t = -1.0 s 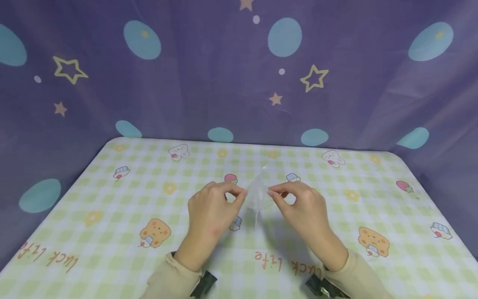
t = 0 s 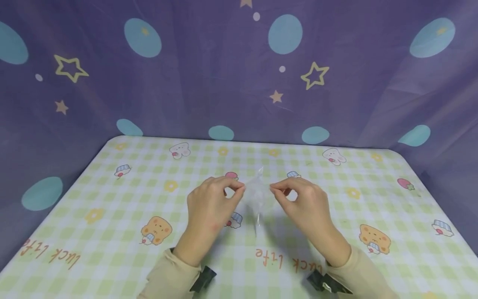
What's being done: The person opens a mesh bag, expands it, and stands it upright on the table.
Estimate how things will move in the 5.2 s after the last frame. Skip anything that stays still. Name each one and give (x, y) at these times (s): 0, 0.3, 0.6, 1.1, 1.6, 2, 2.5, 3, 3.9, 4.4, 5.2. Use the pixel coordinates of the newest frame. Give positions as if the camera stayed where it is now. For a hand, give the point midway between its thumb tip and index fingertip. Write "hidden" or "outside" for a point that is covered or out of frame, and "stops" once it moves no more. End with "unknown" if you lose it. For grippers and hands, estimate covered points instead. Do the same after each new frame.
small translucent bag: (258, 196) (259, 194) (259, 199) (257, 201) (262, 204) (258, 205) (258, 197) (257, 186) (257, 186) (264, 174) (255, 192)
left hand: (238, 188) (242, 187) (250, 190) (244, 189) (248, 194) (240, 194) (237, 190) (239, 187) (234, 180) (242, 177) (234, 183)
right hand: (267, 189) (268, 187) (262, 191) (263, 194) (268, 193) (262, 192) (255, 199) (266, 185) (266, 183) (274, 178) (266, 191)

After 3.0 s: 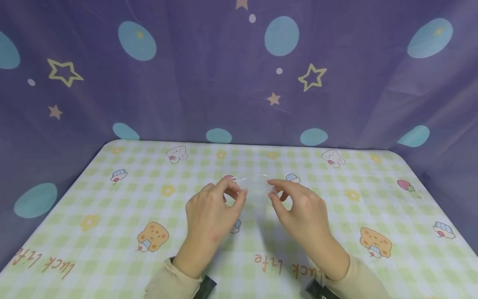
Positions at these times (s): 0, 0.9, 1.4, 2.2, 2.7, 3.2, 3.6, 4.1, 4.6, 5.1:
small translucent bag: (255, 189) (255, 190) (261, 178) (253, 196) (256, 211) (258, 209) (261, 208) (262, 208) (260, 203) (263, 203)
left hand: (237, 191) (232, 184) (239, 181) (232, 187) (239, 204) (241, 204) (245, 201) (248, 197) (255, 194) (246, 197)
right hand: (264, 189) (264, 187) (272, 182) (264, 195) (266, 205) (266, 203) (267, 202) (266, 196) (257, 196) (270, 198)

